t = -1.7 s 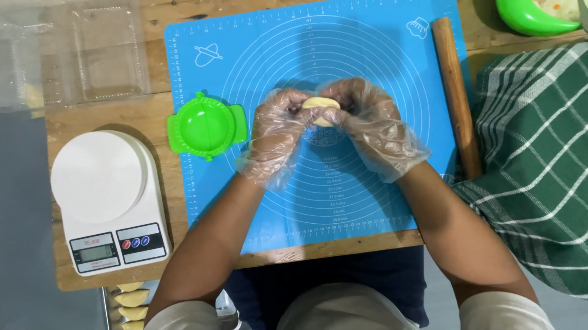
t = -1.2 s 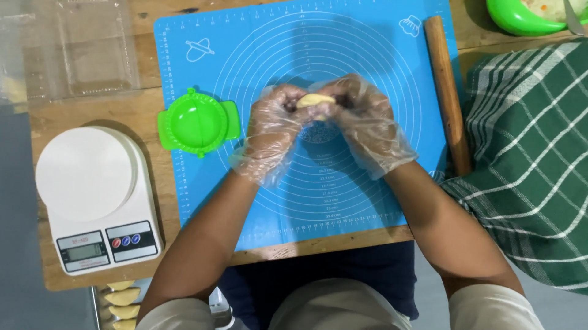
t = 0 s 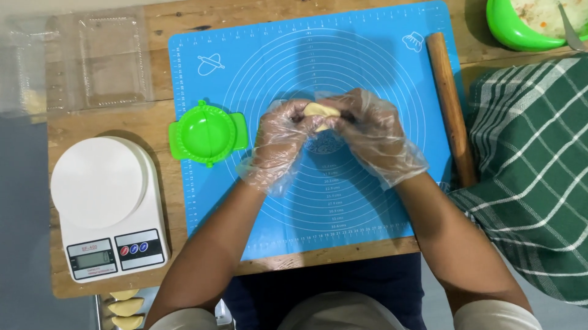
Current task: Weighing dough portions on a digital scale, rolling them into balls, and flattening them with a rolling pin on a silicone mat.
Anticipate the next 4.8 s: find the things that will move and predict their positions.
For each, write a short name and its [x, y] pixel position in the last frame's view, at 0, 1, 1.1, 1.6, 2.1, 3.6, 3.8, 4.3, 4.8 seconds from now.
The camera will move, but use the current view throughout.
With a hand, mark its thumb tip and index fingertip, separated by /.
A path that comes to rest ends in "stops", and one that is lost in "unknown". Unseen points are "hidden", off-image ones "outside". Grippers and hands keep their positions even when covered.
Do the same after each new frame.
left hand: [325, 116]/[319, 102] [318, 115]/[314, 104] [323, 116]/[318, 104] [312, 108]/[309, 105] [321, 115]/[319, 95] [316, 105]/[314, 100] [321, 110]/[318, 108] stops
right hand: [327, 114]/[328, 105] [321, 122]/[326, 101] [324, 120]/[325, 104] [316, 126]/[321, 104] [322, 131]/[331, 93] [315, 124]/[324, 95] [317, 122]/[324, 100] [313, 131]/[319, 99] [324, 122]/[326, 110]

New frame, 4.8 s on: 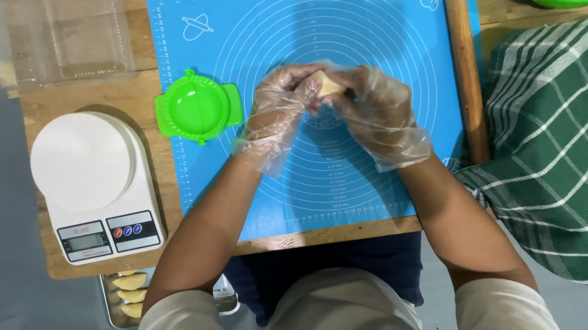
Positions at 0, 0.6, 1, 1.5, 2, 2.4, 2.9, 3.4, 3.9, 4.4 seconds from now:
small pale yellow dough piece: [327, 84] [322, 86] [317, 98] [318, 88] [326, 81] [331, 84] [328, 96] [322, 88] [322, 81] [325, 87]
left hand: [319, 80]/[323, 69] [317, 75]/[321, 73] [311, 75]/[313, 79] [319, 76]/[318, 71] [328, 83]/[328, 70] [328, 79]/[333, 68] [327, 89]/[329, 93] [318, 72]/[320, 67] [328, 84]/[330, 74] [325, 77]/[322, 64]
right hand: [328, 93]/[330, 79] [319, 87]/[324, 78] [329, 89]/[333, 87] [327, 87]/[326, 76] [329, 82]/[332, 79] [326, 81]/[330, 74] [329, 102]/[325, 75] [313, 93]/[319, 69] [336, 82]/[336, 71] [327, 89]/[327, 80]

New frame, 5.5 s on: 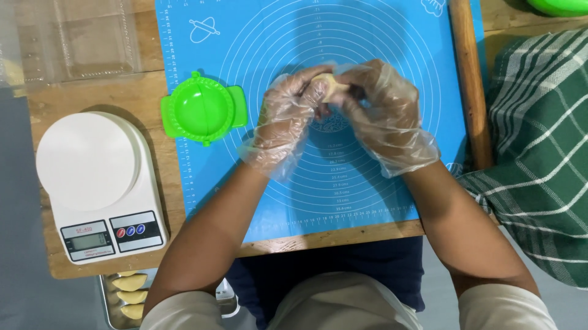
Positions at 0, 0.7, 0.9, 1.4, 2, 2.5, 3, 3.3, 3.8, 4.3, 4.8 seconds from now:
left hand: [326, 86]/[327, 68] [323, 91]/[317, 85] [326, 93]/[320, 81] [324, 91]/[323, 78] [336, 89]/[336, 69] [325, 88]/[325, 88] [331, 89]/[329, 73] [324, 88]/[330, 79] stops
right hand: [334, 86]/[338, 77] [326, 101]/[333, 74] [335, 90]/[340, 82] [330, 91]/[336, 74] [338, 79]/[342, 72] [330, 84]/[331, 70] [336, 81]/[337, 71] [335, 106]/[337, 74] [334, 97]/[336, 76] [340, 85]/[353, 69] [330, 94]/[333, 80]

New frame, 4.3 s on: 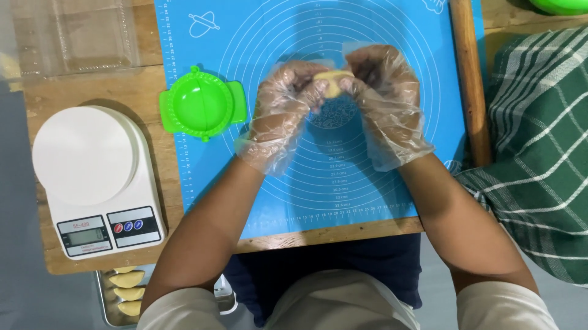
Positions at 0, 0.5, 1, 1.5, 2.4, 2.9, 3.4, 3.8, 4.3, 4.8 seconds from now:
right hand: [340, 80]/[353, 64] [330, 89]/[333, 75] [332, 86]/[339, 72] [338, 81]/[344, 70] [338, 82]/[342, 75] [327, 92]/[337, 73] [329, 92]/[338, 68] [327, 89]/[336, 80] [340, 83]/[344, 76] [329, 91]/[339, 77]

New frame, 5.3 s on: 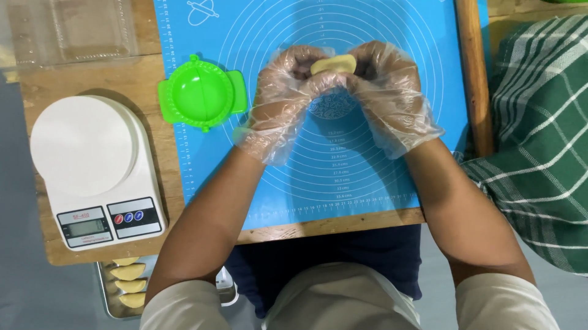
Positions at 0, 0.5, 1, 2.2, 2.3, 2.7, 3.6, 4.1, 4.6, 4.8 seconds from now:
small pale yellow dough piece: [334, 66] [333, 68] [333, 73] [338, 70] [339, 69] [337, 78] [334, 70] [335, 77] [336, 91] [337, 85]
left hand: [334, 76]/[324, 56] [341, 77]/[333, 56] [328, 73]/[324, 56] [337, 84]/[330, 58] [342, 85]/[336, 60] [338, 82]/[326, 76] [339, 77]/[328, 48] [337, 74]/[330, 62] [334, 76]/[332, 76] [336, 76]/[332, 78]
right hand: [334, 77]/[345, 60] [338, 70]/[348, 65] [336, 75]/[343, 65] [345, 72]/[354, 61] [344, 74]/[352, 63] [346, 68]/[353, 66] [340, 67]/[347, 54] [341, 72]/[348, 67] [342, 73]/[346, 75] [342, 72]/[346, 70]

